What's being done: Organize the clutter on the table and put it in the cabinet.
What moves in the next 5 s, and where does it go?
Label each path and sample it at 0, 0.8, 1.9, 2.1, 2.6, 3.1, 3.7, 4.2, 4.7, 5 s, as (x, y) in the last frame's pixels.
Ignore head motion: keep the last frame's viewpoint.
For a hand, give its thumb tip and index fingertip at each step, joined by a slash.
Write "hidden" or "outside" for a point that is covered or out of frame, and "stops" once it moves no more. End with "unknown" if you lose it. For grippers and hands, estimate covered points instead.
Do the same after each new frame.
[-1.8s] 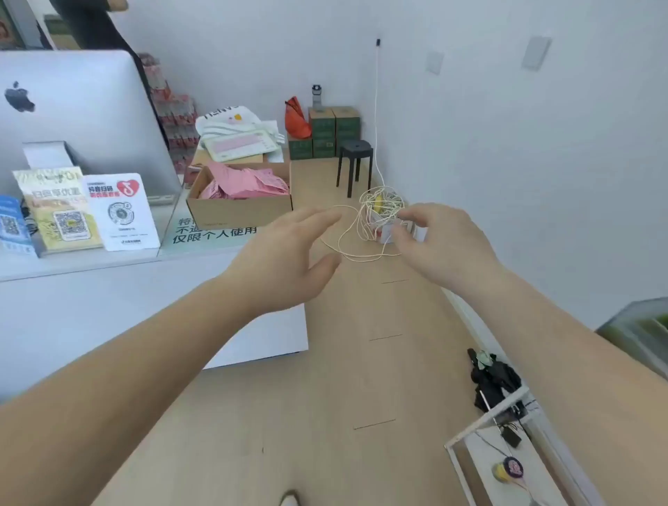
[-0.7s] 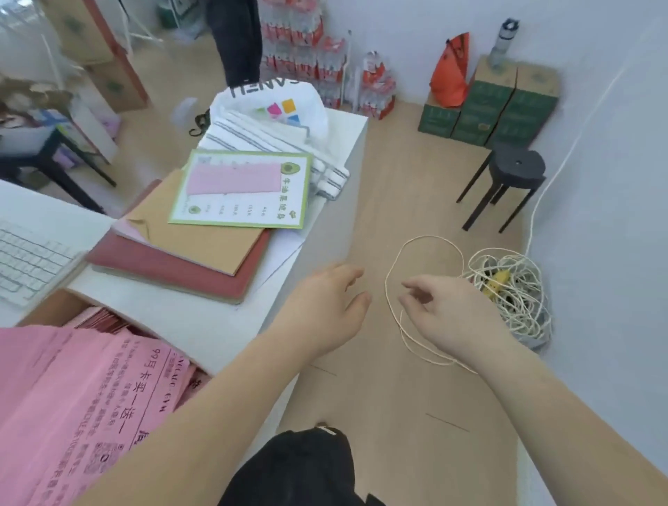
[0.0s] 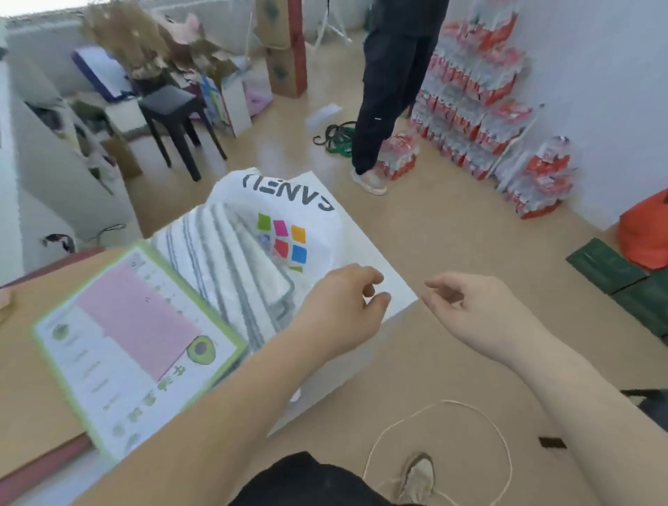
pile of white bag, striped towel, green card and pink slip: (204, 292) (204, 292) (204, 292) (204, 292) (209, 284) (200, 289) (217, 267) (202, 233) (216, 230) (215, 220)
left hand: (383, 292)/(380, 279) (329, 219)/(300, 219) (232, 227)/(227, 263) (225, 220)/(232, 256) (218, 203)/(232, 235) (210, 223)/(247, 256) (249, 172)/(256, 172) (226, 179)/(260, 206) (217, 207)/(256, 211) (212, 200)/(283, 195)
right hand: (425, 296)/(421, 289) (319, 192)/(298, 191) (162, 224)/(152, 243) (183, 264)/(164, 297) (179, 269)/(152, 298) (137, 285)/(89, 358) (168, 244)/(141, 311) (182, 225)/(178, 284) (191, 227)/(192, 279) (197, 214)/(197, 271)

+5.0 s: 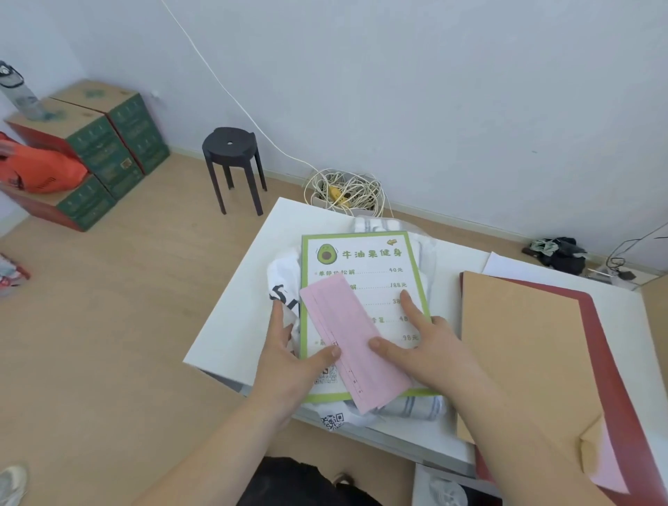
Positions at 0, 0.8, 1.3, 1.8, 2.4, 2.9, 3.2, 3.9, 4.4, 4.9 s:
pile of white bag, striped towel, green card and pink slip: (360, 318) (276, 434) outside (261, 474) (291, 405) (289, 373) (264, 407) stops
red folder with brown envelope and papers: (543, 370) (543, 370) (543, 370) (543, 370) (543, 370) (543, 370) (543, 370) (543, 370) (526, 374) (475, 362)
left hand: (344, 353)/(279, 294) (254, 456)/(252, 389) outside (256, 462)/(263, 415) (270, 440)/(275, 410) (270, 396)/(276, 363) (257, 439)/(269, 416) (433, 426)/(430, 391) (481, 360)/(482, 338) (435, 353)/(436, 338)
right hand: (372, 337)/(406, 289) (303, 474)/(323, 422) outside (286, 480)/(309, 443) (293, 454)/(310, 407) (305, 401)/(311, 367) (286, 434)/(293, 417) (503, 396)/(516, 364) (548, 376)/(598, 361) (509, 366)/(537, 342)

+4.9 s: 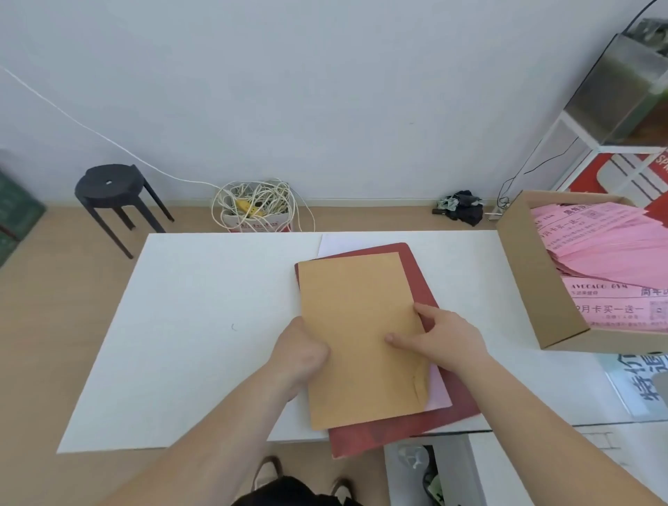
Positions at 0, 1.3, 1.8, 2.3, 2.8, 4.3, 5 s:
red folder with brown envelope and papers: (367, 339) (257, 477) outside outside (315, 483) (335, 401) (350, 446)
left hand: (323, 345)/(324, 330) outside/(172, 442) outside outside (279, 473)/(292, 428) (316, 455)/(306, 414) (335, 496)/(339, 446)
right hand: (387, 335)/(415, 302) (321, 493)/(335, 453) outside outside outside/(363, 473) (344, 437)/(351, 417) (365, 466)/(359, 452)

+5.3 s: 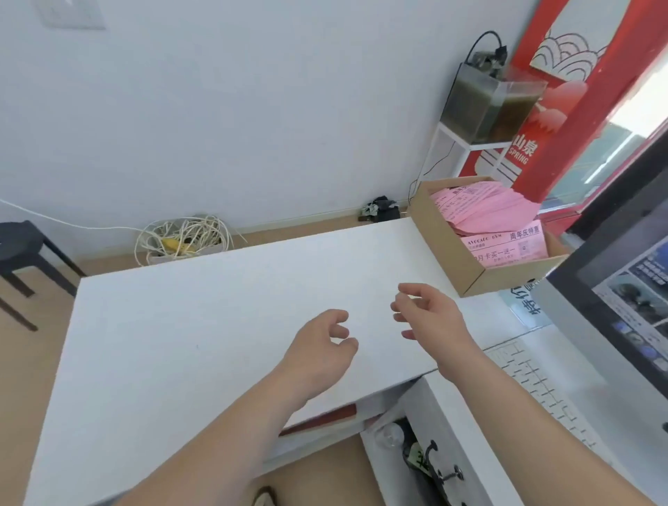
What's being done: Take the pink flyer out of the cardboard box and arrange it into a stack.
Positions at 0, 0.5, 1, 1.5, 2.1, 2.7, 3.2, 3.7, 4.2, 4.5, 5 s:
cardboard box of pink flyers: (485, 235) (485, 235) (475, 236) (377, 257) (222, 295) (161, 315) (151, 321) stops
small stack of pink flyers: hidden hidden hidden hidden hidden hidden hidden hidden (110, 267) (109, 269) (119, 258)
left hand: (353, 335)/(348, 311) (477, 244)/(451, 250) (445, 251)/(440, 246) (327, 281)/(337, 256) (138, 354)/(147, 308) (120, 349)/(129, 325) (153, 268)/(142, 242) (154, 283)/(146, 263) (86, 288)/(77, 259) (65, 306)/(61, 280) (51, 286)/(29, 249)
right hand: (401, 295)/(399, 285) (497, 247)/(497, 244) (485, 252)/(502, 240) (404, 251)/(429, 232) (217, 302)/(241, 278) (168, 290)/(185, 289) (192, 253)/(187, 232) (189, 266)/(192, 236) (130, 284)/(120, 249) (129, 270)/(123, 253) (165, 248)/(141, 241)

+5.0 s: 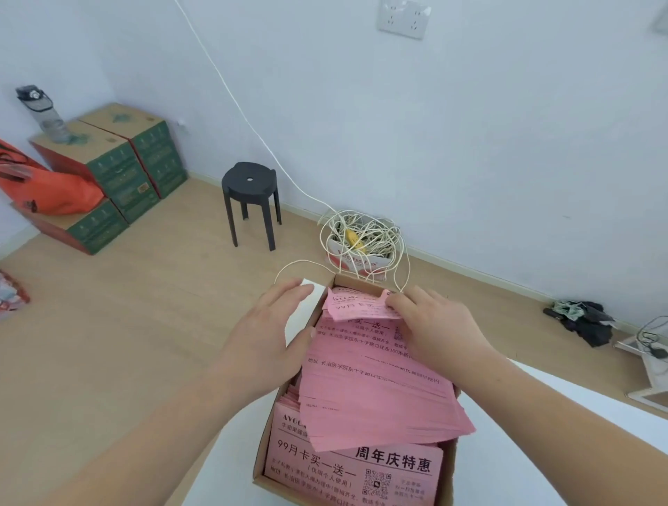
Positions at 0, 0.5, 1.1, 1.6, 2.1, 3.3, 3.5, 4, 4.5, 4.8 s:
small stack of pink flyers: (360, 307) (402, 327) (393, 295) (386, 281) (391, 287) outside outside outside outside outside
left hand: (310, 324)/(312, 277) (372, 341)/(388, 302) (378, 344)/(361, 293) (378, 289)/(364, 284) (361, 269)/(367, 267) outside/(493, 502) outside/(493, 492) (483, 495)/(471, 448) outside outside
right hand: (406, 323)/(387, 301) (454, 323)/(431, 306) (430, 324)/(420, 315) (400, 326)/(399, 301) (442, 299)/(430, 287) outside outside/(560, 487) outside/(614, 486) outside/(630, 488) outside/(630, 485)

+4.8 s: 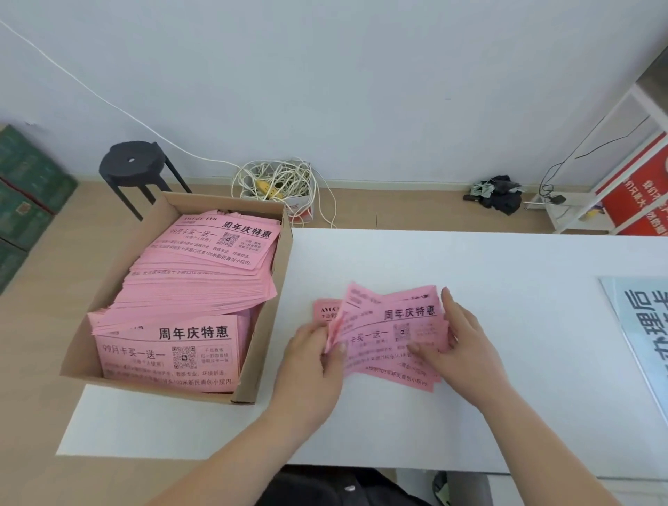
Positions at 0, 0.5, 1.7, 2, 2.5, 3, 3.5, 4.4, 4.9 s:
small stack of pink flyers: (386, 332) (380, 331) (383, 333) (378, 337) (376, 337) (379, 336) (416, 306) (402, 324) (401, 321)
left hand: (343, 343)/(352, 335) (388, 376)/(389, 340) (334, 345)/(338, 308) (335, 354)/(340, 327) (359, 363)/(329, 315) (337, 341)/(350, 318) (366, 308)/(364, 294) (345, 323)/(355, 309) (344, 321)/(361, 310)
right hand: (410, 345)/(445, 286) (409, 345)/(440, 285) (421, 348)/(453, 296) (389, 362)/(387, 339) (393, 366)/(389, 338) (406, 351)/(404, 324) (471, 327)/(474, 312) (446, 338)/(455, 317) (452, 329)/(460, 324)

